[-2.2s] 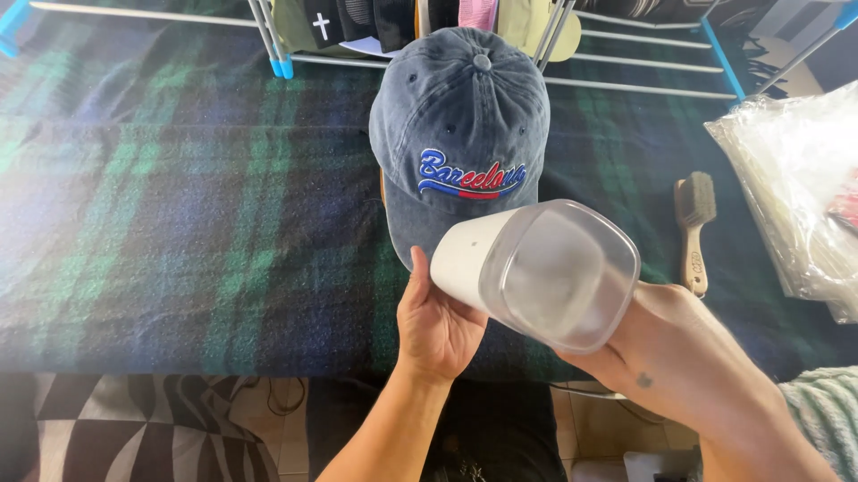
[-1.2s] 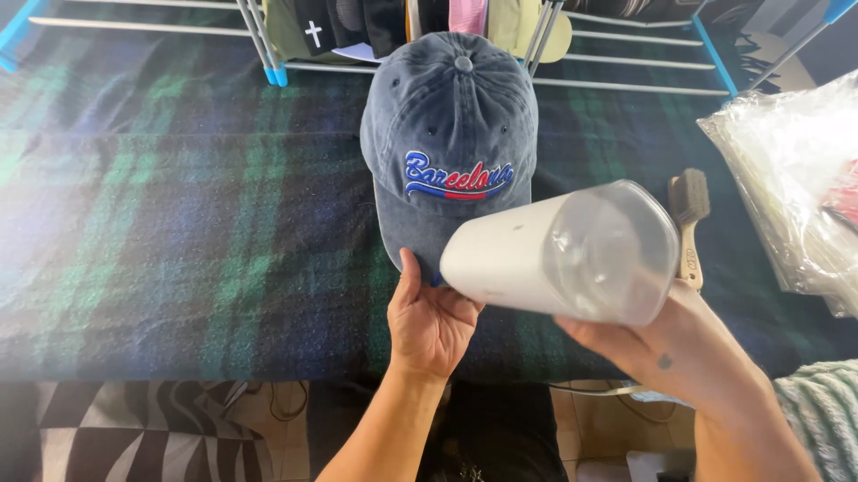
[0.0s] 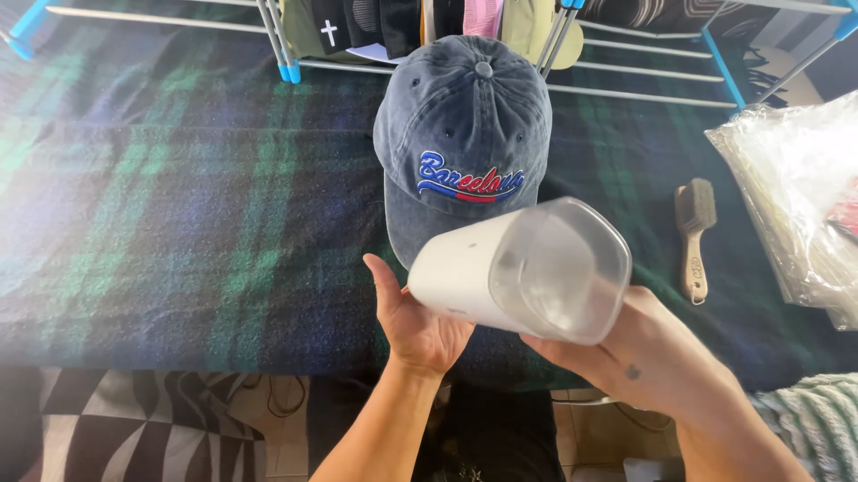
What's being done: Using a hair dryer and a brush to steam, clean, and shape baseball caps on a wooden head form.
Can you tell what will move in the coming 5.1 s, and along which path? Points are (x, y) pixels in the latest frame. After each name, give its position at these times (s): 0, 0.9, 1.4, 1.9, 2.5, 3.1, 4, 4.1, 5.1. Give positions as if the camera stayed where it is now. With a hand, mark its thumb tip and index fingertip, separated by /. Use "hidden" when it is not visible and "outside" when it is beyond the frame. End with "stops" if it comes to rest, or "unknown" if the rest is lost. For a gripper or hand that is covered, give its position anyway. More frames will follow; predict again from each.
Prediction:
blue-gray Barcelona baseball cap: (461, 153) (468, 139) (440, 170) (429, 180) (466, 90) (469, 173) (460, 109) (471, 204) (467, 167)
white handheld steamer dryer: (520, 272) (384, 208) (611, 153) (520, 128) (451, 193) (522, 15) (290, 195) (281, 122) (527, 57)
left hand: (365, 256)/(465, 224) (350, 268)/(423, 212) (402, 233)/(414, 208) (409, 236)/(411, 223) (423, 247)/(421, 223) (424, 250)/(427, 237) (428, 256)/(426, 246) (429, 256)/(430, 244) (482, 39)/(497, 56)
right hand: (544, 334)/(555, 331) (434, 268)/(439, 209) (615, 222)/(622, 174) (528, 210)/(582, 206) (494, 245)/(522, 157) (530, 101)/(554, 48) (373, 199)/(374, 152) (364, 152)/(378, 112) (547, 158)/(604, 119)

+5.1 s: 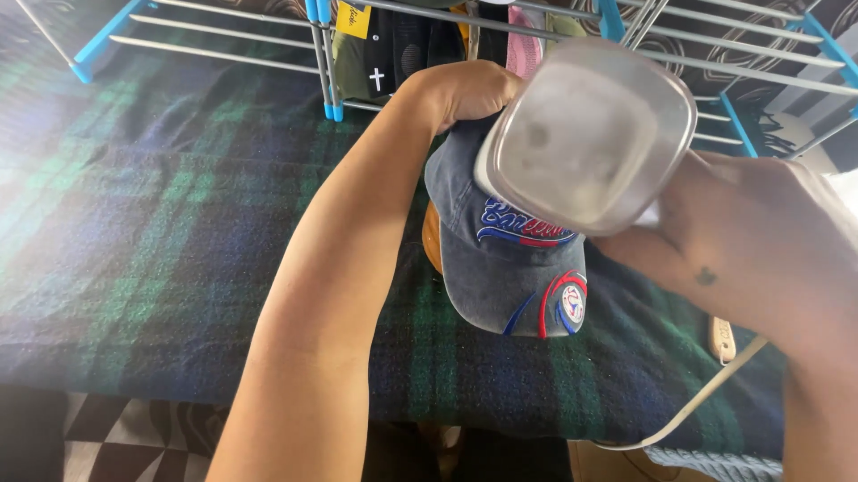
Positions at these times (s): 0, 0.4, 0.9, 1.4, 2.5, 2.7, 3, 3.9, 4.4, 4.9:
blue-gray Barcelona baseball cap: (507, 225) (527, 199) (517, 184) (497, 191) (497, 219) (504, 221) (504, 220) (514, 220) stops
white handheld steamer dryer: (583, 138) (423, 272) (532, 302) (579, 304) (659, 309) (711, 236) (682, 242) (664, 224) (661, 228) (669, 235)
left hand: (534, 112)/(542, 124) (550, 90)/(555, 116) (548, 117)/(552, 117) (551, 121)/(557, 119) (543, 120)/(545, 133) (542, 120)/(548, 125) (540, 118)/(545, 125) (442, 235)/(431, 222) (425, 220)/(401, 195) (451, 112)/(474, 123)
right hand: (599, 233)/(653, 200) (497, 318)/(507, 228) (612, 330)/(612, 252) (636, 355)/(626, 288) (651, 357)/(660, 398) (676, 290)/(667, 346) (658, 279)/(651, 284) (663, 229)/(648, 254) (657, 238)/(678, 253) (605, 167)/(586, 165)

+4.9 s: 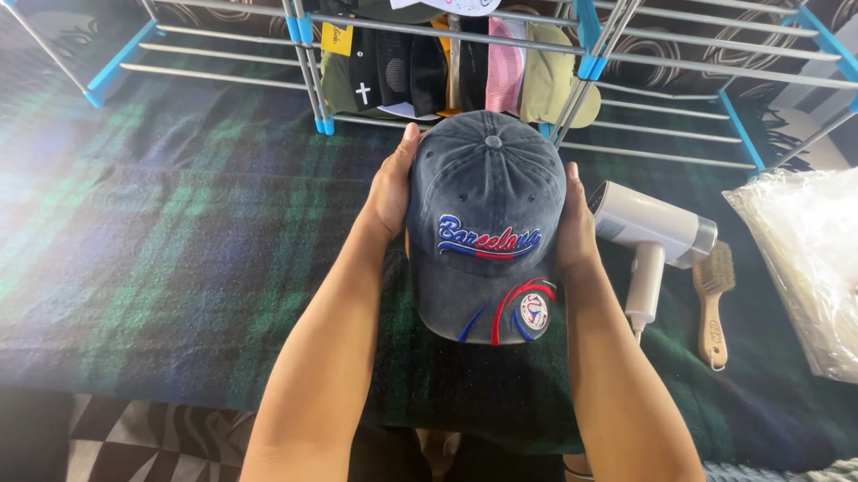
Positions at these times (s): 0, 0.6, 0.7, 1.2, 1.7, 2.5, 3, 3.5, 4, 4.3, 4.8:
wooden brush: (712, 297) (712, 297) (712, 297) (779, 273) (463, 288) (612, 253) (662, 282) (619, 214) (608, 126) (606, 138) (464, 132)
left hand: (417, 120)/(447, 130) (366, 229)/(362, 213) (375, 275)/(374, 258) (433, 315)/(442, 288) (448, 326)/(450, 295) (448, 322)/(446, 294) (447, 323)/(444, 298) (446, 322)/(443, 295) (449, 322)/(447, 292) (449, 321)/(446, 292) (452, 323)/(453, 295)
right hand: (578, 168)/(566, 167) (742, 264)/(740, 280) (710, 294)/(720, 333) (782, 276)/(785, 276) (572, 289)/(564, 274) (603, 273)/(615, 245) (599, 295)/(607, 268) (598, 232)/(590, 221) (624, 166)/(613, 146) (634, 144)/(631, 130) (568, 170)/(551, 139)

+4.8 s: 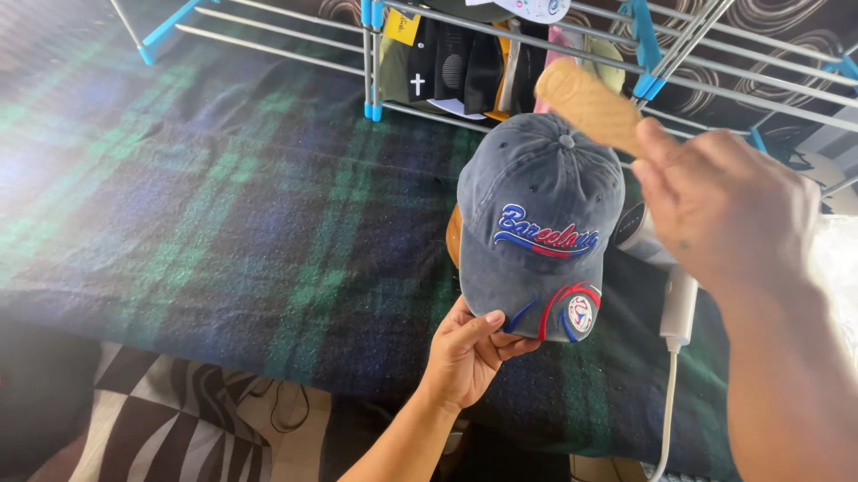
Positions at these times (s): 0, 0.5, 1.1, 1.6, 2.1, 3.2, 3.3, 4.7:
blue-gray Barcelona baseball cap: (539, 228) (553, 210) (540, 226) (541, 227) (539, 223) (540, 223) (547, 221) (531, 230)
wooden brush: (610, 118) (543, 232) (495, 127) (484, 240) (440, 171) (437, 127) (484, 43) (642, 212)
left hand: (501, 313)/(498, 288) (493, 329)/(466, 278) (456, 166)/(460, 121) (464, 281)/(450, 232) (435, 196)/(428, 171) (417, 142)/(409, 130) (458, 101)/(449, 95) (474, 293)/(473, 270)
right hand: (638, 177)/(629, 145) (588, 288)/(592, 258) (598, 205)/(607, 171) (599, 212)/(610, 177) (599, 213)/(610, 178) (608, 214)/(618, 186) (591, 215)/(603, 180) (660, 247)/(655, 217)

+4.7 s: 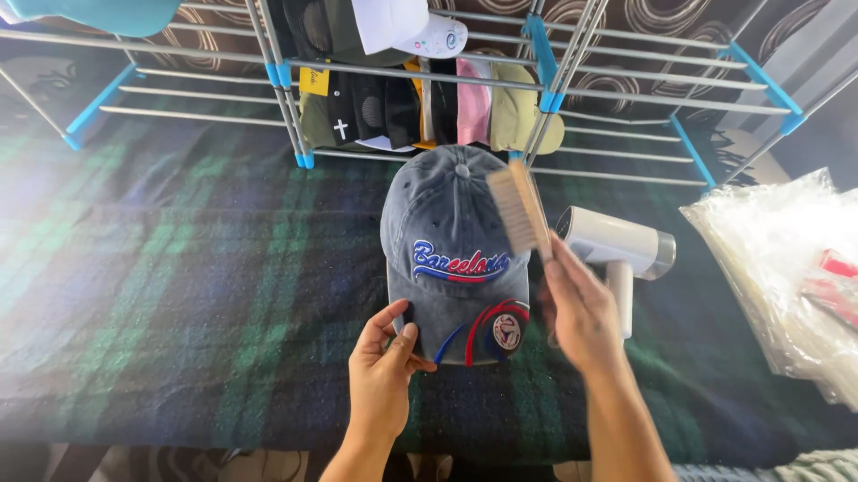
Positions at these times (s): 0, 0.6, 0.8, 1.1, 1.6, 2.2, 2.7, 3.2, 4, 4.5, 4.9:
blue-gray Barcelona baseball cap: (456, 254) (453, 249) (458, 248) (453, 249) (454, 252) (456, 251) (456, 251) (462, 248) (471, 339) (465, 342) (477, 332)
wooden brush: (530, 230) (554, 194) (562, 306) (553, 330) (422, 389) (718, 329) (686, 311) stops
left hand: (407, 326)/(407, 303) (398, 335)/(384, 311) (409, 342)/(409, 324) (409, 342)/(411, 329) (381, 349)/(396, 354) (362, 310)/(377, 291) (367, 221)/(370, 216) (386, 200)/(383, 193) (382, 362)/(388, 301) (379, 371)/(387, 296) (367, 310)/(379, 267)
right hand: (568, 253)/(564, 224) (576, 235)/(565, 215) (572, 354)/(572, 321) (561, 393)/(560, 360) (478, 416)/(457, 385) (708, 365)/(713, 362) (700, 307)/(699, 305) (536, 225)/(535, 200) (570, 331)/(566, 275) (570, 355)/(552, 308) (594, 328)/(585, 287)

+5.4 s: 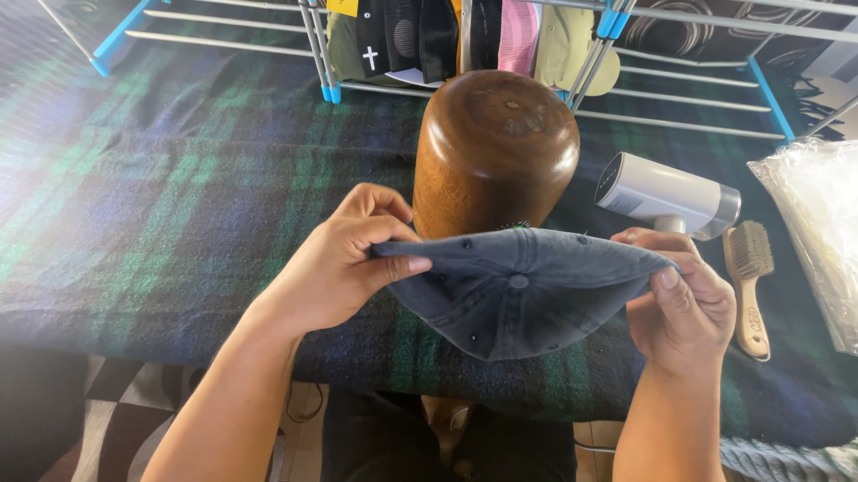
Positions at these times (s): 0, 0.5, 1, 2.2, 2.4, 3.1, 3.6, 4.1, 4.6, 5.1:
blue-gray Barcelona baseball cap: (516, 289) (517, 299) (508, 293) (543, 299) (583, 177) (474, 223) (396, 433) (376, 359) (480, 372) (470, 400)
left hand: (424, 267)/(420, 260) (425, 231)/(422, 235) (429, 206)/(425, 236) (462, 91)/(464, 117) (425, 4)/(475, 23) (350, 32)/(365, 71) (363, 264)/(375, 283) (298, 236)/(311, 241) (339, 371)/(378, 295) (353, 363)/(399, 343)
right hand: (661, 274)/(641, 267) (646, 254)/(635, 234) (581, 303)/(590, 245) (622, 228)/(557, 174) (830, 326)/(700, 207) (540, 277)/(513, 233) (519, 325)/(469, 288) (497, 260)/(468, 220) (488, 228)/(472, 195) (488, 262)/(472, 231)

